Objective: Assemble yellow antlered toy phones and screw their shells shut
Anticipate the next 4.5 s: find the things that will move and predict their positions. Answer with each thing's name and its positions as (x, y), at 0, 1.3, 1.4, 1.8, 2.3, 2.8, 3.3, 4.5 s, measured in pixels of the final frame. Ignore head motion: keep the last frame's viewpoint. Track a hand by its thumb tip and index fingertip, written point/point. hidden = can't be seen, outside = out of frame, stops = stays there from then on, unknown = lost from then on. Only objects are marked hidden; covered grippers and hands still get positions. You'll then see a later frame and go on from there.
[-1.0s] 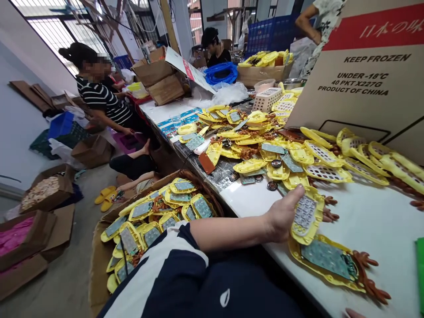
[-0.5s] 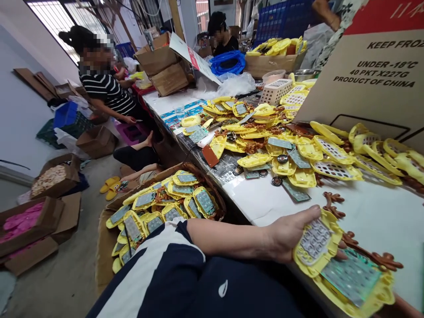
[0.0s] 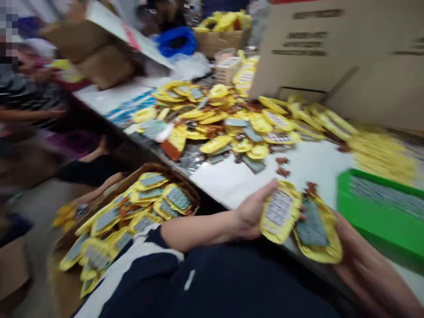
yellow phone front shell with keypad: (280, 212) (296, 207) (297, 207) (303, 207) (306, 211) (306, 232) (312, 238) (293, 224)
yellow antlered phone back shell with circuit board: (316, 230) (307, 210) (309, 211) (313, 208) (314, 210) (311, 233) (317, 240) (297, 218)
left hand: (270, 185)/(301, 199) (298, 192)/(304, 187) (300, 193)/(305, 190) (306, 200)/(312, 188) (313, 214)/(315, 195) (293, 230)/(307, 215) (313, 237)/(310, 224) (308, 209)/(291, 192)
right hand: (322, 221)/(302, 199) (295, 223)/(306, 185) (295, 225)/(307, 186) (295, 226)/(329, 188) (294, 225)/(330, 194) (326, 228)/(316, 222) (336, 237)/(320, 227) (290, 239)/(329, 207)

